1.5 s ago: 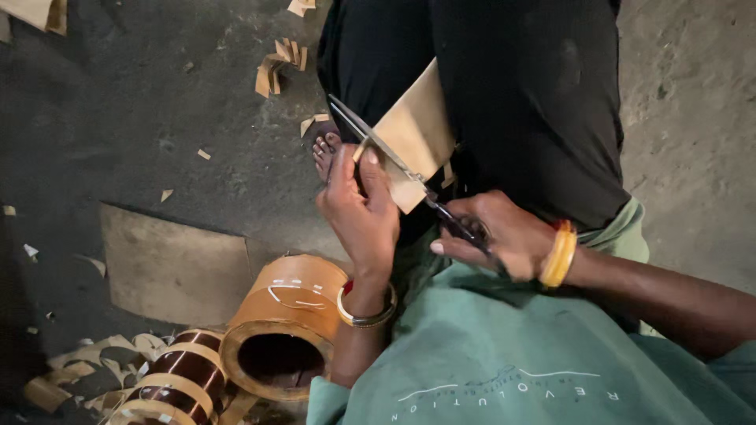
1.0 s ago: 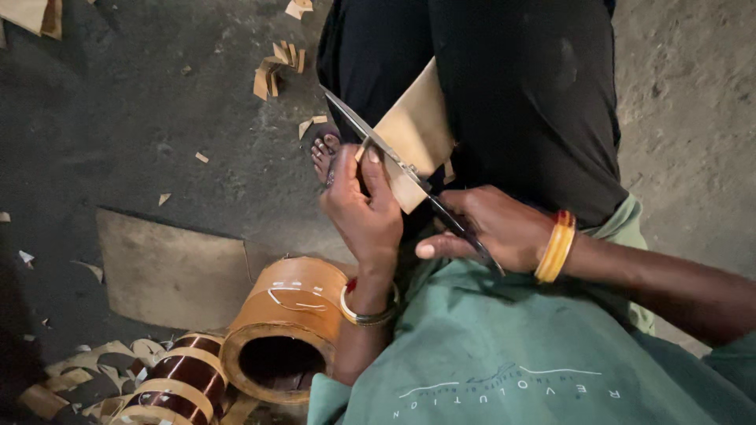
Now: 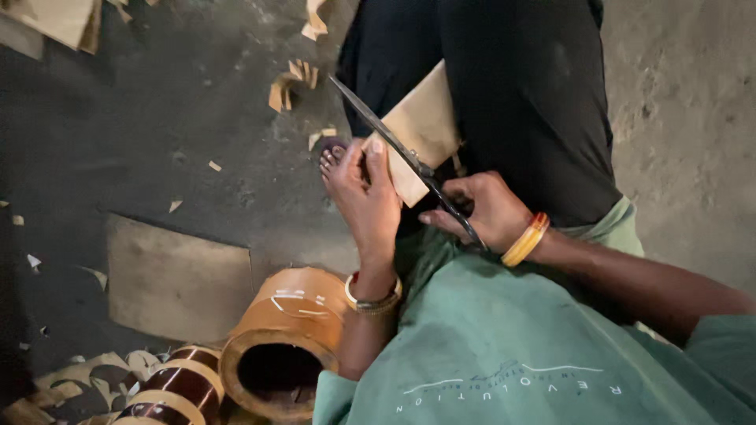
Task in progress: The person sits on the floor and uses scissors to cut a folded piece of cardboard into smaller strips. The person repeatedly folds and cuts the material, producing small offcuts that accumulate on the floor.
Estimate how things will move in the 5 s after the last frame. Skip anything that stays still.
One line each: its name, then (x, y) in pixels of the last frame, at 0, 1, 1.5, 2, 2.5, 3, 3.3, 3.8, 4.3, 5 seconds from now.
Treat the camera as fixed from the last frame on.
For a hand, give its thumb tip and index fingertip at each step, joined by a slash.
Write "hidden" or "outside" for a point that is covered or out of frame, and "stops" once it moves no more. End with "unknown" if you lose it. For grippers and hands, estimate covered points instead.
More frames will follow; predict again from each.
large black-handled scissors: (421, 170) (432, 211) (409, 249) (405, 244) (413, 225) (410, 218) (413, 215) (414, 224) (400, 207) (400, 212)
folded cardboard sheet: (423, 124) (462, 122) stops
narrow folded cardboard strip: hidden (399, 273) (367, 222) (369, 226) (373, 219) (370, 213) (381, 219) (381, 229) (373, 215) (382, 221)
left hand: (380, 143)/(377, 150) (369, 264)/(381, 247) (353, 205)/(362, 207) (355, 204)/(355, 210) (362, 199)/(360, 202) (359, 194)/(356, 197) (368, 199)/(366, 205) (365, 210)/(362, 214) (359, 198)/(356, 201) (365, 200)/(365, 205)
right hand: (423, 219)/(445, 220) (427, 275)/(440, 271) (436, 319)/(443, 286) (427, 316)/(432, 272) (422, 282)/(445, 269) (415, 265)/(432, 258) (420, 269)/(438, 259) (415, 268)/(432, 259) (406, 252)/(420, 251) (403, 259)/(421, 250)

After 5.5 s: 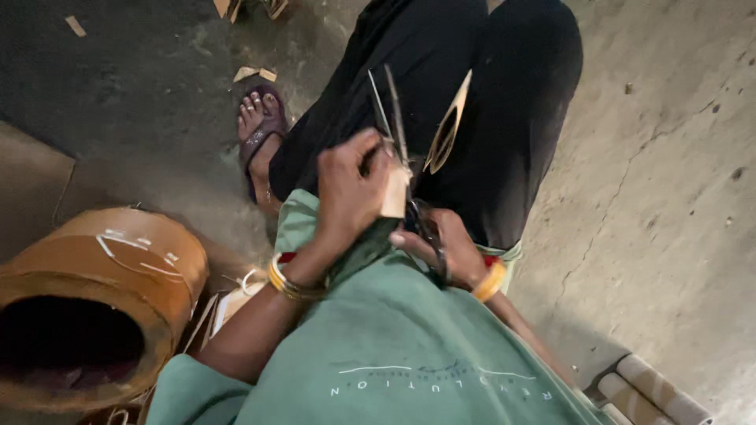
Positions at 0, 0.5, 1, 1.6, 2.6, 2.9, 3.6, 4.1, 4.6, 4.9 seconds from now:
large black-handled scissors: (409, 187) (406, 156) (491, 195) (514, 242) (506, 217) (479, 252) (432, 247) (429, 245) (418, 218) (407, 202)
narrow folded cardboard strip: (396, 187) (378, 148) (409, 239) (437, 295) (433, 277) (384, 195) (392, 190) (398, 193) (388, 183) (377, 164)
left hand: (389, 141)/(378, 146) (371, 108)/(373, 125) (399, 224)/(400, 222) (436, 302)/(439, 286) (429, 263)/(416, 266) (371, 188)/(359, 189) (394, 188)/(390, 180) (397, 186)/(402, 194) (382, 176)/(385, 177) (374, 158)/(373, 158)
right hand: (393, 234)/(412, 237) (394, 217)/(407, 215) (424, 249)/(441, 238) (450, 288)/(474, 285) (441, 271)/(462, 262) (488, 333)/(459, 291) (435, 311)/(440, 305) (431, 307)/(438, 301) (410, 275)/(424, 280) (398, 257)/(414, 265)

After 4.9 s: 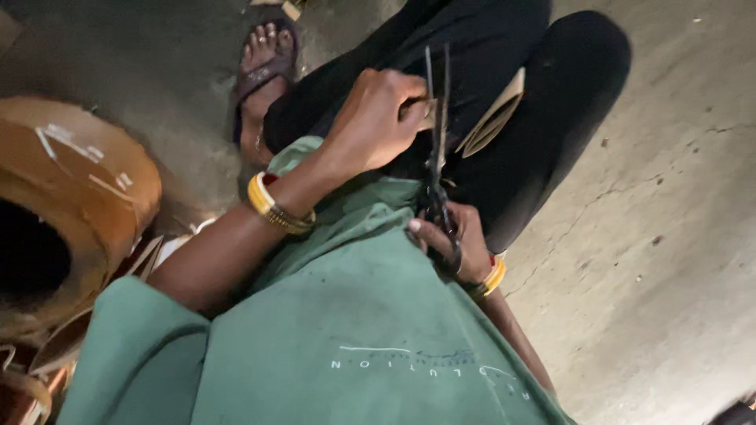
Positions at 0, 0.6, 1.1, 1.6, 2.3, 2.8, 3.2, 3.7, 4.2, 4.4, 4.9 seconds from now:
large black-handled scissors: (436, 168) (437, 164) (440, 169) (485, 213) (616, 233) (585, 216) (591, 213) (582, 206) (566, 221) (563, 219) (550, 244)
narrow folded cardboard strip: (425, 113) (428, 129) (430, 137) (421, 188) (454, 257) (458, 265) (458, 265) (455, 264) (455, 267) (453, 268) (463, 255)
left hand: (425, 105)/(422, 106) (425, 119)/(428, 118) (428, 127)/(433, 122) (417, 170)/(437, 178) (451, 248)/(472, 216) (463, 261)/(480, 226) (464, 264)/(480, 229) (463, 266)/(478, 233) (463, 267)/(479, 234) (460, 268)/(477, 232) (462, 249)/(462, 214)
right hand: (413, 223)/(423, 236) (408, 217)/(419, 226) (412, 225)/(422, 233) (442, 289)/(450, 262) (492, 267)/(525, 254) (481, 272)/(509, 251) (478, 263)/(508, 249) (478, 252)/(505, 246) (478, 256)/(498, 258) (473, 258)/(496, 256) (467, 252)/(491, 255)

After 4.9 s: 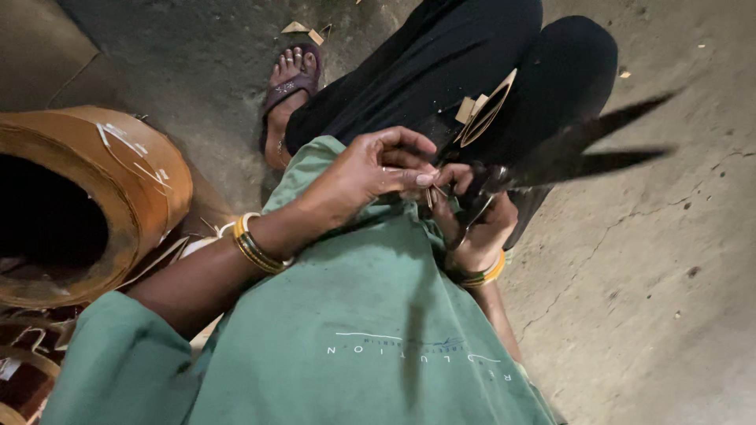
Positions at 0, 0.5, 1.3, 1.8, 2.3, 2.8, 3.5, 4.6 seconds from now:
large black-handled scissors: (514, 175) (487, 197) (535, 171) (580, 220) (523, 181) (590, 147) (531, 123) (458, 172)
narrow folded cardboard strip: (432, 190) (439, 187) (429, 183) (445, 159) (453, 178) (459, 158) (408, 149) (429, 25)
left hand: (428, 178)/(432, 153) (428, 189)/(420, 179) (416, 182)/(422, 172) (403, 161)/(406, 154) (419, 192)/(430, 180) (440, 193)/(435, 173) (428, 195)/(441, 163) (426, 66)/(420, 18)
right hand: (436, 189)/(459, 190) (428, 190)/(454, 182) (457, 188)/(477, 183) (482, 205)/(514, 209) (448, 200)/(470, 203) (467, 181)/(496, 178) (447, 180)/(453, 176) (440, 234)/(449, 238)

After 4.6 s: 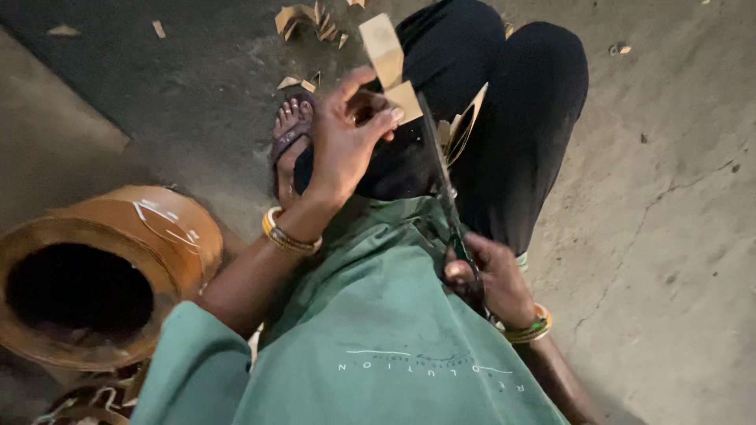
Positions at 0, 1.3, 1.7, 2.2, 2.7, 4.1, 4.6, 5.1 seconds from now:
large black-handled scissors: (449, 198) (441, 182) (446, 159) (449, 153) (439, 159) (437, 147) (422, 152) (437, 163)
narrow folded cardboard strip: (391, 77) (419, 105) (429, 80) (429, 75) (407, 91) (406, 90) (407, 87) (404, 107)
left hand: (396, 112)/(382, 72) (416, 135)/(406, 141) (429, 117)/(422, 122) (431, 112)/(425, 115) (416, 114)/(408, 128) (418, 108)/(408, 122) (419, 106)/(408, 122) (410, 126)/(411, 139)
right hand: (441, 261)/(452, 263) (448, 235)/(444, 236) (446, 211)/(460, 227) (450, 203)/(459, 222) (463, 216)/(428, 223) (454, 182)/(431, 212) (414, 199)/(417, 217) (461, 215)/(424, 229)

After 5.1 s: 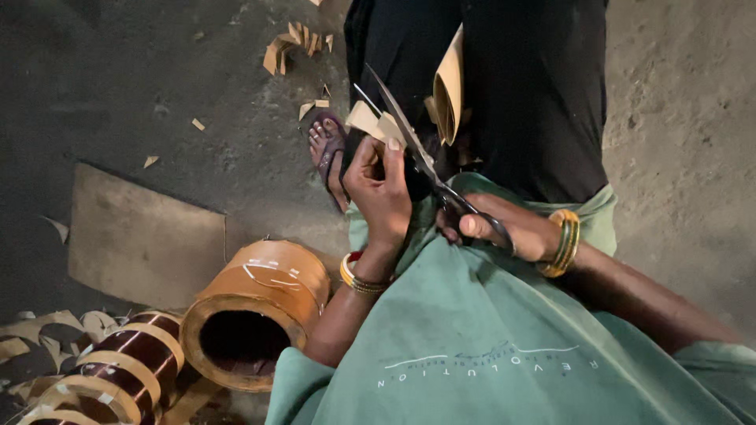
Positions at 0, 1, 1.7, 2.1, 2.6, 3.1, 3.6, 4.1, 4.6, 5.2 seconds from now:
large black-handled scissors: (429, 169) (435, 187) (531, 140) (539, 144) (576, 139) (572, 135) (543, 186) (523, 225) (457, 225) (434, 185)
folded cardboard sheet: (449, 86) (449, 86) (449, 86) (449, 86) (449, 86) (449, 86) (479, 82) (432, 49) (438, 87) (429, 90)
narrow folded cardboard strip: (376, 124) (362, 110) (443, 144) (439, 115) (279, 67) (299, 87) stops
left hand: (390, 139)/(399, 150) (357, 140)/(370, 139) (413, 212)/(426, 218) (387, 191)/(388, 185) (277, 78)/(266, 72) (484, 130)/(443, 124) (430, 142)/(417, 128) (380, 132)/(390, 118) (384, 143)/(399, 147) (383, 133)/(389, 132)
right hand: (468, 223)/(451, 234) (453, 256)/(457, 244) (440, 218)/(467, 206) (445, 214)/(468, 204) (518, 212)/(531, 215) (513, 203)/(522, 206) (526, 260)/(537, 255) (545, 319)/(526, 275) (488, 301)/(492, 274) (450, 249)/(459, 240)

